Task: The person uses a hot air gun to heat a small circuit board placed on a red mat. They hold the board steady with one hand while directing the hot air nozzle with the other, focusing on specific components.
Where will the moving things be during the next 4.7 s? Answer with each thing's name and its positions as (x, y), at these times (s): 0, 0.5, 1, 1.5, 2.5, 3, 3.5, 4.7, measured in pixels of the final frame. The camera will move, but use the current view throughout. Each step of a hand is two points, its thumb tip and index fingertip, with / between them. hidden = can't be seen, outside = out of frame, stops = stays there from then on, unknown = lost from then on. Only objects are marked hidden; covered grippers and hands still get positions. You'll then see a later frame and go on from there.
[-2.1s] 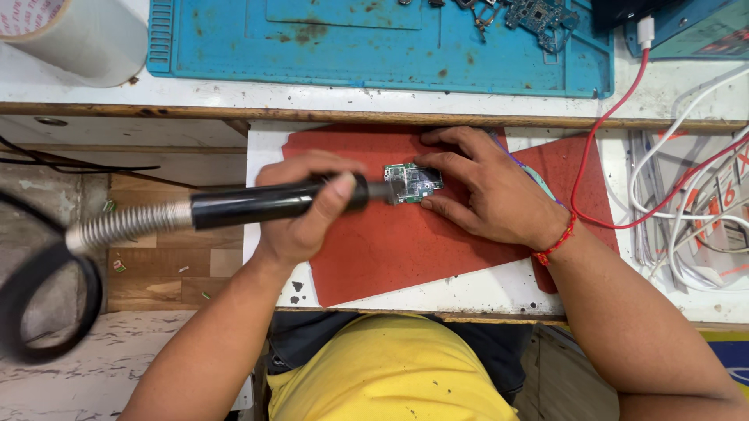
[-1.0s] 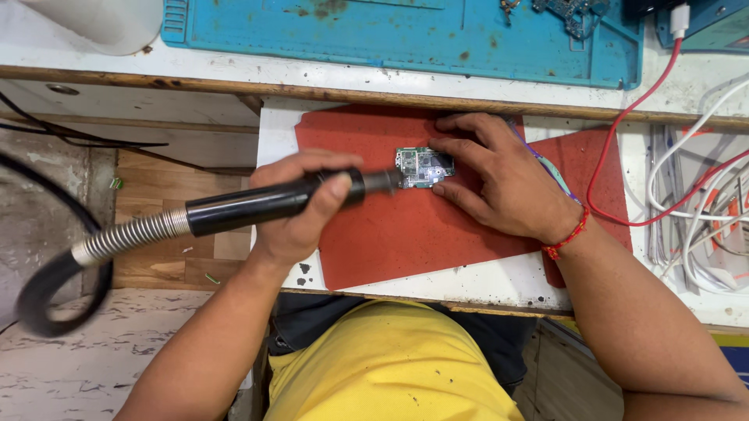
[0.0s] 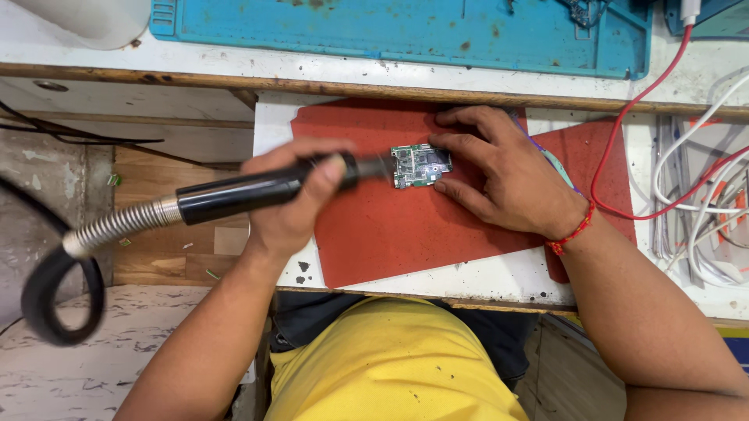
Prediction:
black hot air gun: (263, 189) (271, 201) (265, 192) (278, 194) (271, 189) (274, 193) (287, 206) (277, 191)
left hand: (336, 163)/(344, 149) (347, 187)/(351, 165) (335, 162)/(342, 140) (354, 176)/(355, 150) (344, 159)/(343, 135) (351, 178)/(354, 150) (366, 198)/(369, 164) (354, 170)/(356, 148)

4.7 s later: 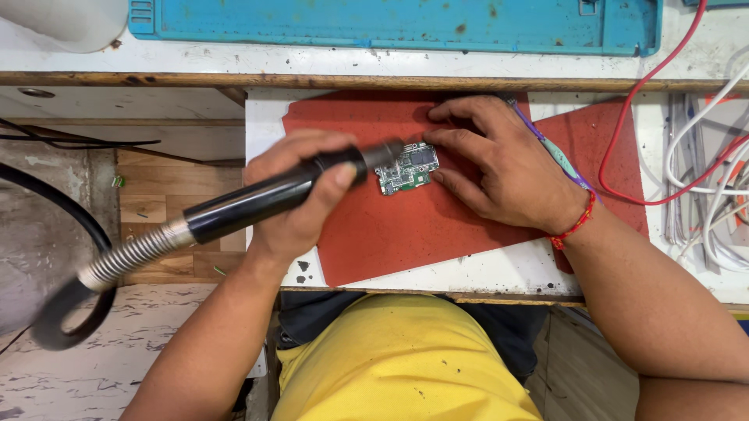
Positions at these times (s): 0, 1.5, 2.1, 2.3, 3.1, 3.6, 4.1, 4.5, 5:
black hot air gun: (270, 194) (257, 201) (246, 191) (247, 190) (267, 204) (259, 195) (251, 190) (258, 199) (260, 187)
small green circuit board: (407, 166) (417, 155) (422, 156) (423, 156) (424, 156) (421, 155) (417, 154) (414, 156) (406, 166)
left hand: (348, 169)/(350, 145) (335, 175)/(338, 155) (323, 161)/(329, 147) (316, 150)/(321, 134) (347, 190)/(351, 165) (337, 171)/(335, 147) (325, 154)/(322, 133) (335, 176)/(334, 152) (333, 158)/(332, 135)
right hand: (440, 176)/(427, 135) (438, 180)/(431, 129) (441, 180)/(432, 128) (443, 181)/(434, 130) (449, 179)/(435, 129) (444, 177)/(432, 127) (439, 176)/(436, 122) (445, 173)/(437, 123) (442, 172)/(431, 134)

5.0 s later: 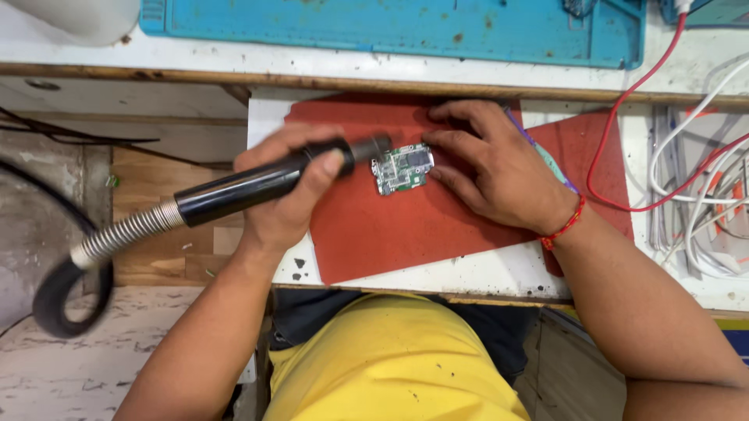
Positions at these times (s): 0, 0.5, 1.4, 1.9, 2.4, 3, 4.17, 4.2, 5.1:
black hot air gun: (261, 184) (277, 196) (280, 198) (286, 203) (256, 215) (293, 225) (260, 174) (252, 171) (260, 172)
small green circuit board: (403, 167) (401, 168) (402, 162) (403, 161) (404, 190) (421, 204) (401, 155) (401, 154) (397, 148)
left hand: (333, 156)/(332, 135) (354, 190)/(357, 157) (357, 192)/(362, 161) (362, 196)/(360, 168) (314, 182)/(325, 165) (350, 210)/(351, 196) (329, 152)/(332, 141) (326, 146)/(327, 135) (337, 157)/(334, 134)
right hand: (437, 173)/(427, 136) (434, 173)/(423, 135) (434, 173)/(427, 136) (436, 170)/(430, 134) (436, 195)/(427, 158) (448, 214)/(436, 175) (438, 167)/(427, 127) (438, 167)/(428, 128) (429, 159)/(421, 124)

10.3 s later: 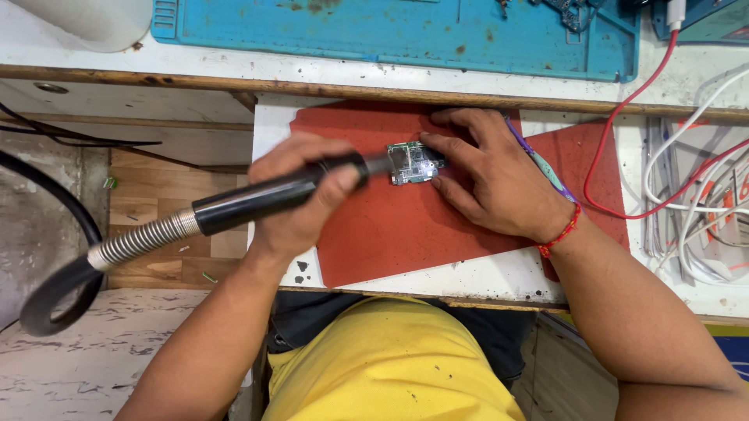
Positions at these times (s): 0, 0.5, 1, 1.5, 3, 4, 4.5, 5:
black hot air gun: (277, 194) (270, 185) (265, 182) (268, 186) (276, 196) (261, 186) (270, 183) (285, 195)
left hand: (350, 167)/(344, 145) (348, 166)/(342, 146) (349, 169)/(343, 150) (347, 173)/(343, 153) (344, 172)/(341, 156) (335, 164)/(333, 148) (348, 173)/(339, 147) (360, 188)/(352, 154)

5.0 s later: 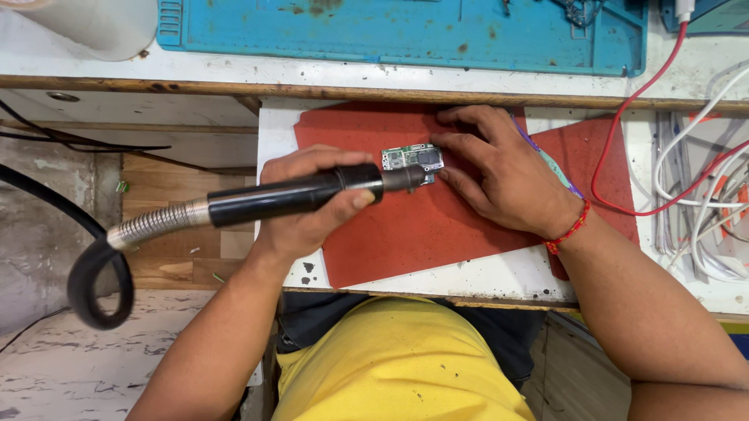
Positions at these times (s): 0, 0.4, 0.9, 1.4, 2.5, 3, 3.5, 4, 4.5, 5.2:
black hot air gun: (293, 196) (290, 192) (298, 200) (303, 204) (299, 198) (298, 200) (291, 188) (288, 181) (299, 192) (297, 199)

